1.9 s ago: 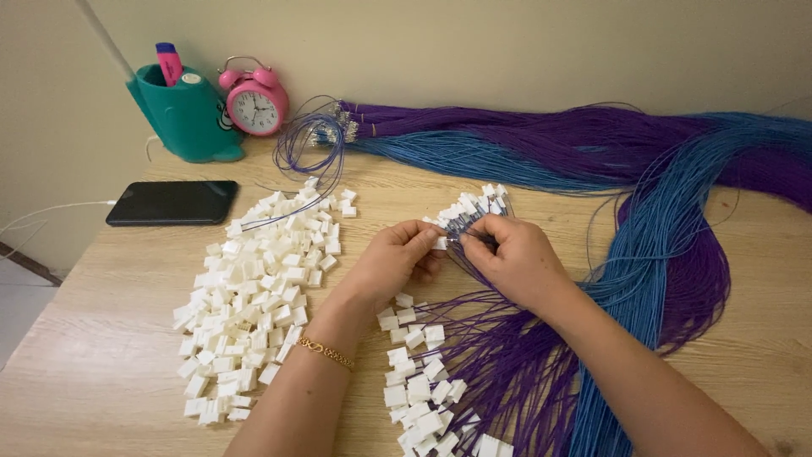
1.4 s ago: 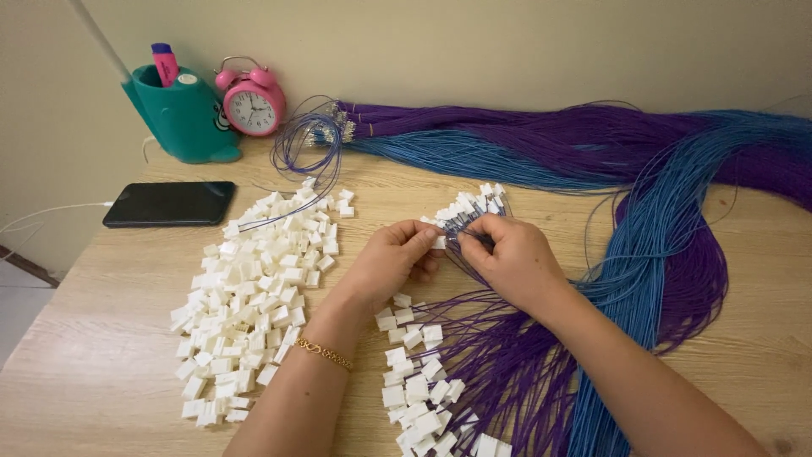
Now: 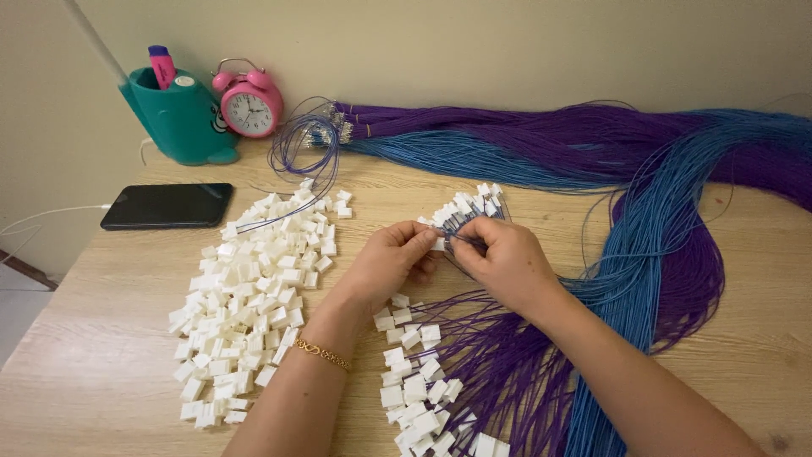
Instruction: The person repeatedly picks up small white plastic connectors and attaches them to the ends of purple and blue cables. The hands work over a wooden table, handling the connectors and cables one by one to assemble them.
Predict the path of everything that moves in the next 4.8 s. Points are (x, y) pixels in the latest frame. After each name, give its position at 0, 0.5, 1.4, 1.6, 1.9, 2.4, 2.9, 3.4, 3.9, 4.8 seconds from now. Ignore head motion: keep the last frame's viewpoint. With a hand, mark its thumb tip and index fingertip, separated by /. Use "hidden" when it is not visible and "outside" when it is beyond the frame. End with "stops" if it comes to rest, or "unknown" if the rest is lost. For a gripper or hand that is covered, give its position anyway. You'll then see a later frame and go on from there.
white connector on purple wire: (401, 301) (401, 301) (401, 301) (401, 301) (401, 301) (401, 301) (401, 301) (401, 301) (411, 281) (426, 245)
small bunch of blue wires: (453, 235) (454, 234) (455, 234) (456, 235) (457, 233) (452, 232) (452, 234) (430, 242) (436, 244) (445, 244)
left hand: (434, 233)/(438, 241) (435, 232)/(439, 239) (436, 233)/(442, 234) (438, 241)/(442, 233) (444, 242)/(443, 233) (437, 241)/(439, 234) (439, 245)/(441, 239) (416, 260)/(418, 238) (411, 287)/(418, 278) (419, 245)/(428, 233)
right hand: (454, 247)/(459, 243) (456, 243)/(462, 246) (459, 239)/(462, 243) (457, 240)/(464, 243) (454, 240)/(458, 243) (455, 237)/(456, 239) (456, 239)/(454, 239) (438, 249)/(429, 249) (443, 245)/(441, 255) (456, 244)/(455, 251)

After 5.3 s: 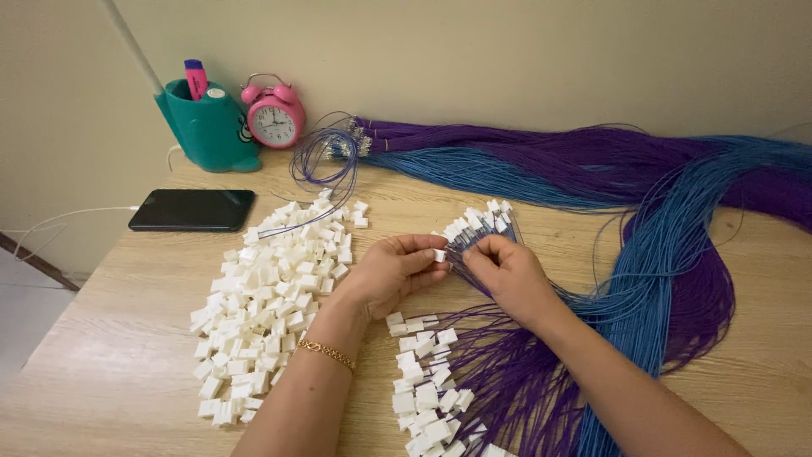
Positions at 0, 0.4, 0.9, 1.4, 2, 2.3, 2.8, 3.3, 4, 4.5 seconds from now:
small bunch of blue wires: (458, 255) (458, 255) (459, 260) (458, 262) (459, 259) (457, 255) (436, 259) (465, 252) (472, 246) (473, 248)
left hand: (434, 255)/(443, 243) (436, 253)/(446, 241) (437, 246)/(447, 250) (445, 249)/(448, 255) (447, 250)/(450, 254) (450, 250)/(454, 252) (445, 247)/(440, 241) (419, 318)/(419, 299) (440, 340)/(447, 308) (430, 339)/(436, 317)
right hand: (469, 256)/(468, 263) (468, 256)/(467, 261) (470, 266)/(471, 266) (467, 267)/(468, 266) (467, 264)/(467, 265) (465, 261)/(463, 263) (443, 271)/(433, 268) (464, 254)/(465, 254) (477, 249)/(473, 253) (480, 249)/(475, 251)

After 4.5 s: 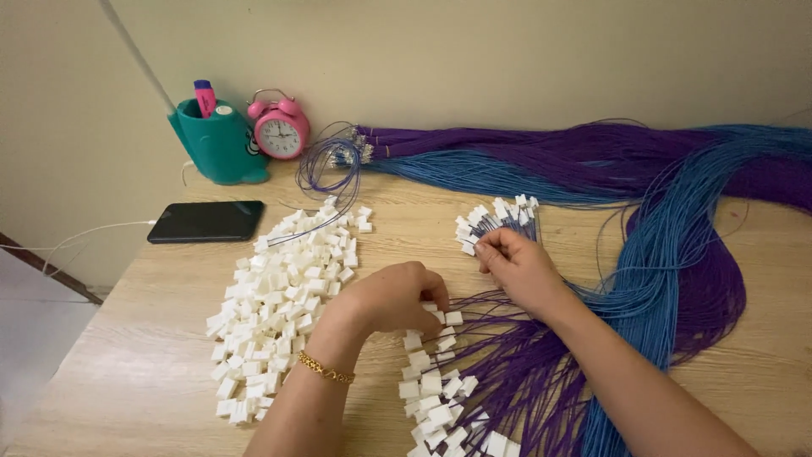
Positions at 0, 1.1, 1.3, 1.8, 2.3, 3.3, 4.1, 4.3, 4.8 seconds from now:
white connector on purple wire: (430, 307) (446, 247) (450, 249) (442, 252) (448, 254) (453, 256) (459, 250) (460, 246) (464, 250)
small bunch of blue wires: (476, 246) (469, 251) (467, 251) (468, 257) (471, 254) (464, 258) hidden hidden hidden
left hand: (435, 336)/(441, 315) (447, 246)/(453, 243) (449, 245)/(454, 244) (444, 263)/(450, 246) (451, 260)/(454, 243) (456, 262)/(459, 246) (454, 250)/(436, 243) (454, 242)/(454, 262) (459, 258)/(466, 251)
right hand: (482, 247)/(477, 250) (477, 251)/(476, 254) (475, 250)/(474, 252) (479, 257)/(475, 261) (478, 259)/(479, 265) (470, 261)/(468, 263) (492, 303)/(490, 305) (525, 327)/(515, 321) (589, 452)/(562, 416)

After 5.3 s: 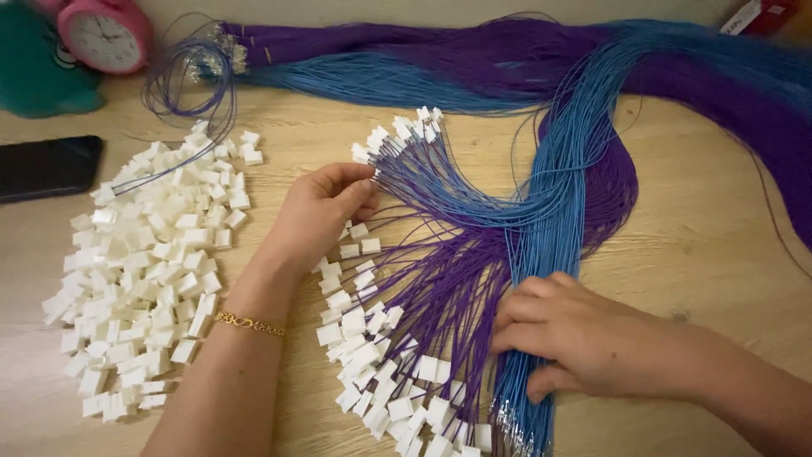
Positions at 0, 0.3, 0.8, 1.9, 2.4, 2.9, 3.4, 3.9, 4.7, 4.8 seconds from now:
white connector on purple wire: (376, 174) (377, 174) (375, 175) hidden hidden hidden (341, 184) hidden hidden hidden
white connector on purple wire: (359, 231) (359, 231) (359, 231) (359, 231) (359, 231) (359, 231) (336, 214) (338, 201) (345, 176) (344, 178)
small bunch of blue wires: hidden (530, 351) (574, 368) (379, 168) (384, 173) (378, 184) (380, 177) (380, 173) (385, 164) (385, 164)
left hand: (370, 184)/(377, 176) (371, 183)/(378, 178) (371, 185)/(377, 181) (366, 177)/(368, 172) (363, 181)/(369, 181) (335, 186)/(348, 168) (340, 229)/(343, 212) (347, 220)/(347, 200) (346, 192)/(348, 157) (347, 196)/(357, 168)
right hand: (524, 405)/(497, 355) (523, 364)/(512, 350) (565, 347)/(567, 348) (379, 180)/(380, 187) (380, 181)/(380, 184) (378, 199)/(380, 203) (379, 194)/(377, 192) (378, 190)/(377, 192) (384, 180)/(385, 186) (384, 178)/(385, 185)

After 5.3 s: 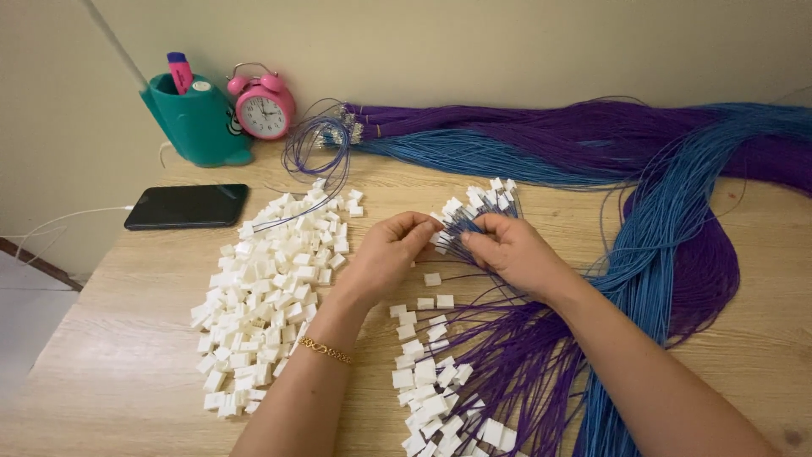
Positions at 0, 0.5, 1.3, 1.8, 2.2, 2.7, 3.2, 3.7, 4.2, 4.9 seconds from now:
white connector on purple wire: (439, 237) (436, 234) (437, 237) (444, 239) (445, 241) (440, 230) (422, 243) hidden hidden hidden
white connector on purple wire: hidden hidden hidden hidden hidden hidden (405, 257) (440, 240) (445, 240) (451, 238)
small bunch of blue wires: (467, 227) (468, 225) (468, 226) (469, 228) (469, 230) (465, 227) (457, 240) (456, 234) stops
left hand: (431, 230)/(443, 229) (435, 248)/(443, 221) (441, 249)/(445, 226) (448, 254)/(450, 231) (450, 259)/(457, 234) (443, 240)/(445, 218) (408, 270)/(406, 250) (433, 237)/(440, 226) (443, 238)/(446, 234) (449, 238)/(450, 237)
right hand: (465, 239)/(464, 243) (464, 240)/(465, 242) (465, 242)/(466, 244) (464, 241)/(464, 242) (463, 242)/(462, 244) (457, 235)/(457, 228) (456, 246)/(455, 251) (460, 244)/(459, 251) (460, 245)/(459, 248) (461, 243)/(463, 245)

